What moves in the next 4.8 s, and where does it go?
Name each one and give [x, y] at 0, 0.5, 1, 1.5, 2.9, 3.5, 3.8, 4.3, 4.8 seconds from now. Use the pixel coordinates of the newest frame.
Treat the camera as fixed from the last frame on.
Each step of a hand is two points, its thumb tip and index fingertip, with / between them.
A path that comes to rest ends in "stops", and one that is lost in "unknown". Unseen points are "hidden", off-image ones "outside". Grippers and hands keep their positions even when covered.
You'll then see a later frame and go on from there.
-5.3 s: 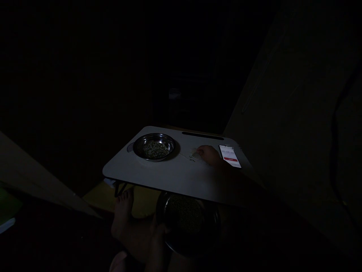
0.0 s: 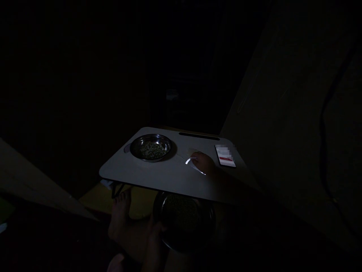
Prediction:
small clear plastic scraper: [195, 165] [195, 162] [195, 163] [194, 161] [176, 187] [190, 161] [183, 156] [184, 155] [196, 153]
right hand: [193, 159]/[191, 158] [194, 156]/[193, 156] [194, 157]/[193, 157] [193, 155]/[192, 155] [174, 182]/[170, 181] [189, 158]/[187, 157] [181, 154]/[181, 153] [184, 151]/[186, 151] [194, 148]/[194, 148]

